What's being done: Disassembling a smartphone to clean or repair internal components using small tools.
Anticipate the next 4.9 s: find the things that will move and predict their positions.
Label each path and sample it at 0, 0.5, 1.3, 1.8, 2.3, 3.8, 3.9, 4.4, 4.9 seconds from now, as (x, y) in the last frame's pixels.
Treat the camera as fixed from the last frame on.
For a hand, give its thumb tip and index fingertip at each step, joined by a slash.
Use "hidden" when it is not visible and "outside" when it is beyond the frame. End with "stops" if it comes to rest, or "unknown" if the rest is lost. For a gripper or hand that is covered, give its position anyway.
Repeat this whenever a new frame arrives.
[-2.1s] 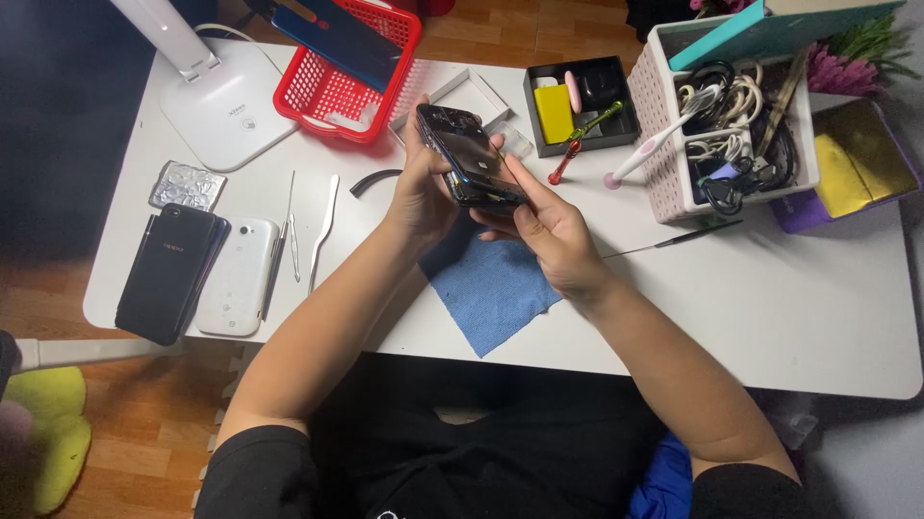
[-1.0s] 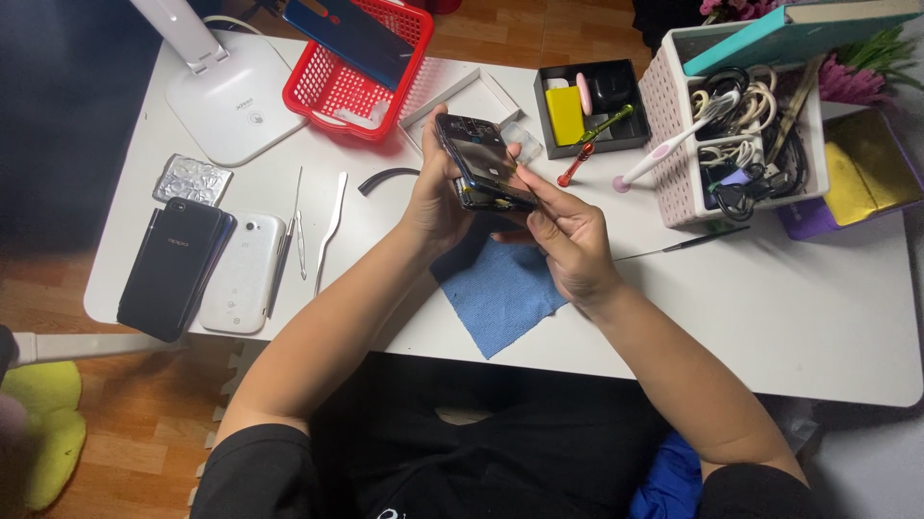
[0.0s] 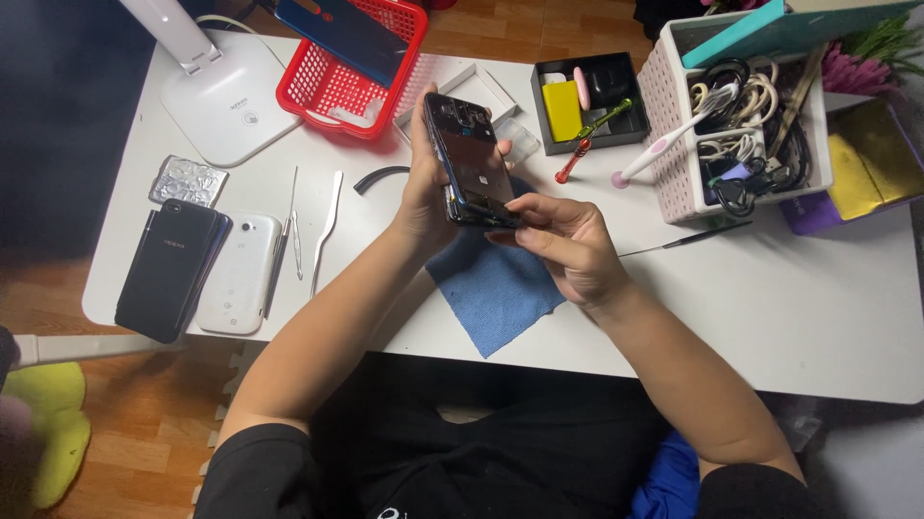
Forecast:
black phone back frame: (471, 159) (508, 181) (517, 217) (536, 211) (546, 199) (549, 160) (549, 160) (526, 156) (523, 168)
phone body with exposed battery: (453, 198) (467, 216) hidden hidden hidden hidden hidden hidden hidden
left hand: (451, 158)/(435, 88) (473, 193)/(500, 135) (492, 192)/(510, 165) (497, 199)/(520, 168) (494, 193)/(522, 133) (502, 186)/(495, 110) (504, 179)/(495, 116) (503, 171)/(479, 99) (506, 170)/(481, 86)
right hand: (518, 234)/(507, 209) (543, 176)/(532, 171) (581, 146)/(560, 145) (592, 141)/(579, 150) (603, 140)/(590, 151) (607, 154)/(587, 141) (605, 157)/(586, 145) (575, 172)/(569, 164) (560, 164)/(542, 184)

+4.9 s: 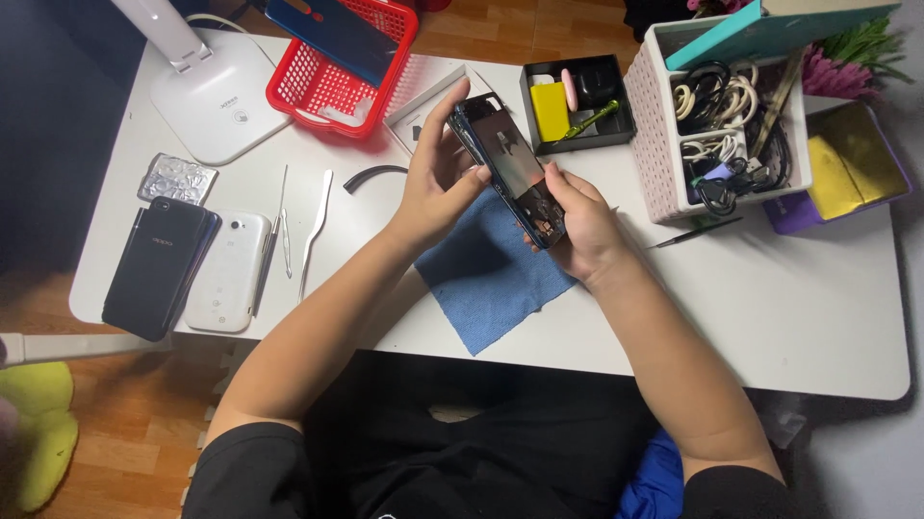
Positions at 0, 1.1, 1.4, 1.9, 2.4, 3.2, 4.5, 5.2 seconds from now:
black phone back frame: (508, 167) (535, 144) (540, 142) (535, 144) (525, 150) (519, 155) (537, 149) (550, 138)
left hand: (490, 169)/(466, 86) (518, 221)/(494, 88) (516, 214)/(498, 92) (500, 181)/(505, 161) (510, 190)/(512, 184) (514, 189)/(513, 187) (533, 227)/(529, 222) (510, 202)/(511, 155)
right hand: (546, 164)/(528, 183) (571, 160)/(558, 177) (575, 160)/(562, 174) (569, 158)/(555, 162) (559, 160)/(547, 170) (547, 163)/(539, 178) (562, 156)/(556, 180) (570, 151)/(562, 156)

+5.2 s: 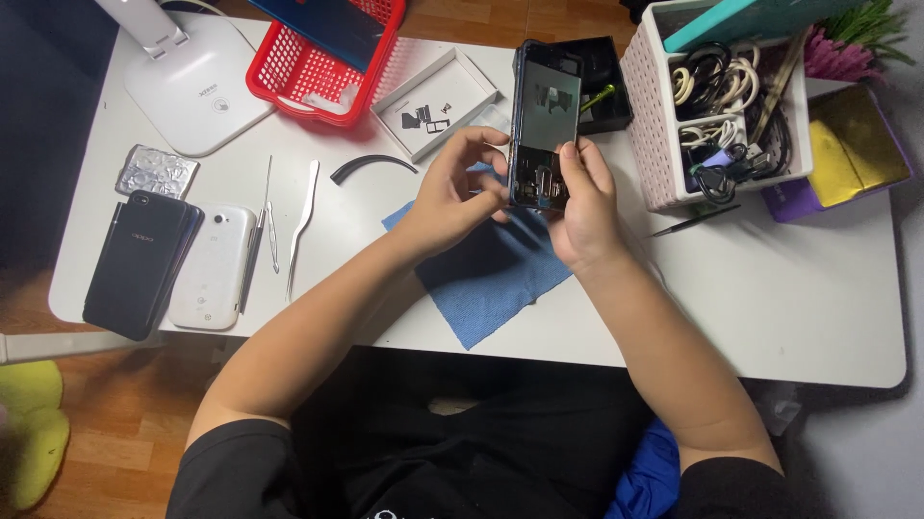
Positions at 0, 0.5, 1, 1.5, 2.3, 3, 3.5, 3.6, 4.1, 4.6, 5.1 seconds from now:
black phone back frame: (546, 125) (549, 131) (530, 144) (526, 146) (537, 155) (526, 189) (436, 141) (424, 143) (418, 142) (357, 82) (265, 56)
phone body with exposed battery: hidden hidden hidden hidden hidden (489, 132) (512, 183) (511, 188) (506, 216) (490, 227) (489, 226)
left hand: (504, 193)/(505, 144) (492, 179)/(509, 160) (513, 171)/(496, 187) (507, 179)/(500, 163) (508, 182)/(510, 158) (513, 192)/(510, 178) (442, 113)/(494, 117) (395, 96)/(483, 112) (367, 91)/(453, 87) (281, 64)/(288, 47) (212, 75)/(176, 44)
right hand: (566, 139)/(558, 144) (580, 142)/(571, 137) (567, 123)/(547, 102) (577, 132)/(545, 112) (575, 133)/(522, 127) (546, 145)/(507, 142) (542, 135)/(491, 143) (542, 136)/(489, 148) (516, 170)/(498, 163) (497, 184)/(476, 182) (496, 186)/(479, 179)

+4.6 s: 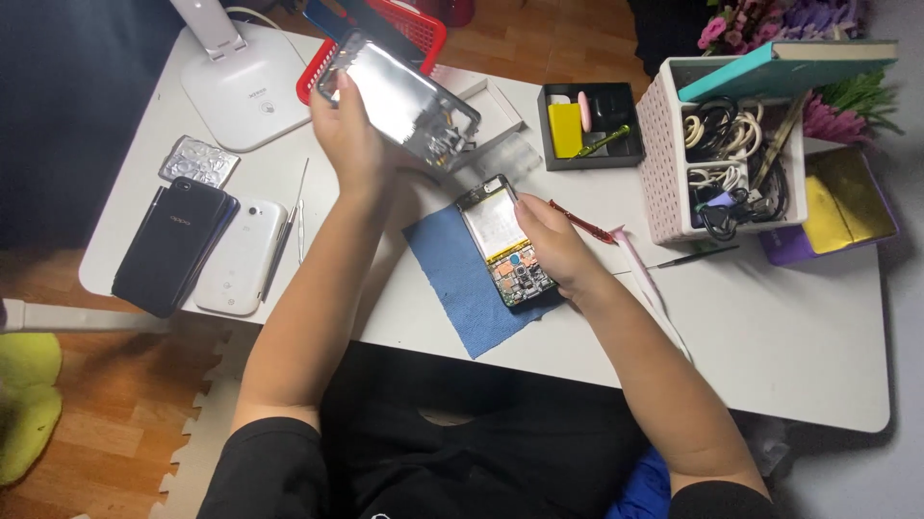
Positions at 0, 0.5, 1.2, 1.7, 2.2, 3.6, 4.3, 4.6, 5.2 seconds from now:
black phone back frame: (400, 99) (319, 69) (358, 47) stops
phone body with exposed battery: (507, 244) (506, 243) (522, 221) (511, 168) (560, 190) (493, 195) (490, 247) (502, 259) (510, 274)
blue cleaning cloth: (469, 285) (469, 285) (469, 285) (469, 285) (469, 285) (469, 285) (469, 285) (469, 285) (506, 271)
left hand: (337, 77)/(344, 63) (271, 80)/(243, 50) (500, 146)/(493, 134) (454, 114)/(466, 114) (496, 141)/(533, 192) (436, 99)/(446, 129) (470, 209)/(454, 228) (489, 230)/(469, 243) (493, 219)/(465, 239)
right hand: (518, 204)/(497, 201) (517, 206)/(500, 198) (545, 184)/(522, 165) (587, 169)/(558, 155) (660, 156)/(632, 150) (521, 252)/(539, 179) (542, 257)/(545, 186) (546, 200)/(540, 184) (532, 198)/(540, 221)

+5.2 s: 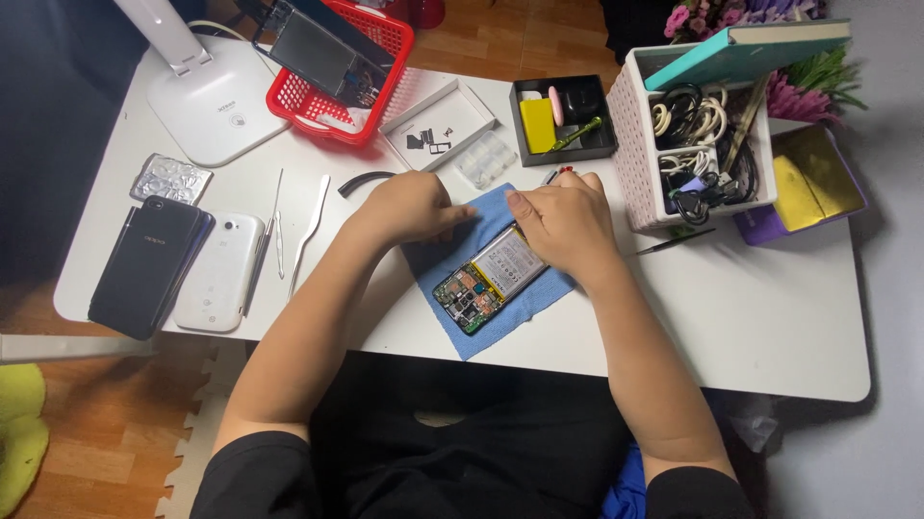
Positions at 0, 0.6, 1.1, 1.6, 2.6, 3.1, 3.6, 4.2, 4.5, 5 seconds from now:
phone body with exposed battery: (491, 277) (491, 277) (491, 277) (492, 268) (481, 261) (477, 262) (479, 260) (479, 259) (480, 257) (484, 230)
red screwdriver: (564, 170) (564, 170) (564, 170) (564, 170) (564, 170) (564, 170) (565, 176) (566, 182) (583, 162) (572, 164)
left hand: (474, 218)/(447, 239) (469, 193)/(445, 194) (477, 181)/(459, 184) (517, 250)/(491, 221) (489, 294)/(511, 228) (515, 268)/(512, 221) (475, 303)/(503, 212) (478, 299)/(489, 189) (476, 293)/(490, 189) (483, 263)/(489, 205)
right hand: (510, 194)/(520, 216) (518, 190)/(534, 225) (521, 197)/(526, 215) (518, 194)/(525, 206) (524, 193)/(527, 204) (523, 198)/(524, 203) (577, 159)/(565, 164) (562, 193)/(583, 190) (581, 173)/(592, 184) (574, 158)/(581, 151)

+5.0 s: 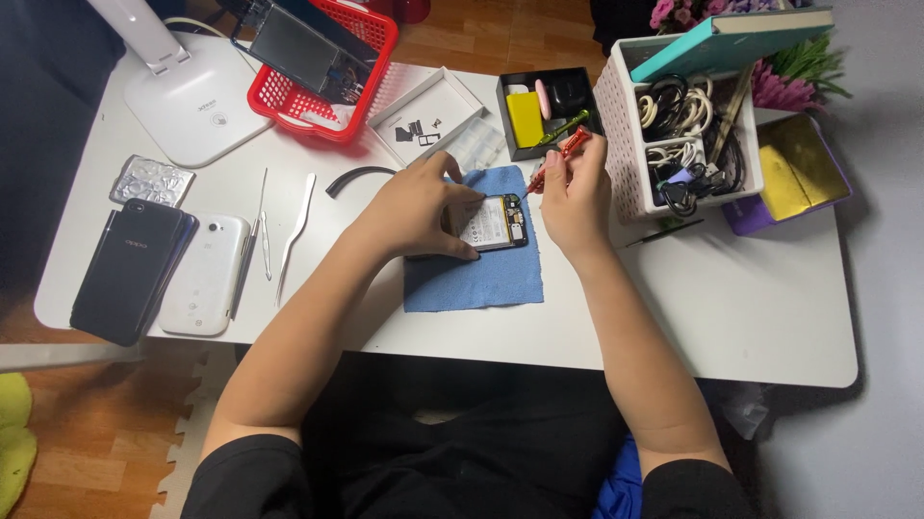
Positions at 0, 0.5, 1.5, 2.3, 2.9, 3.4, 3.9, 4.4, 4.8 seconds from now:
red screwdriver: (559, 157) (544, 161) stops
small clear plastic box: (475, 144) (475, 144) (475, 144) (475, 144) (478, 148) (478, 149) (489, 171) (477, 166) (482, 166)
left hand: (472, 259)/(476, 200) (470, 246)/(471, 190) (480, 239)/(478, 188) (479, 205)/(468, 193) (459, 171)/(460, 169) (463, 178)/(462, 151) (473, 202)/(472, 169) (461, 191)/(465, 168) (471, 190)/(469, 177)
right hand: (561, 151)/(568, 144) (541, 158)/(551, 142) (526, 167)/(538, 149) (516, 170)/(529, 170) stops

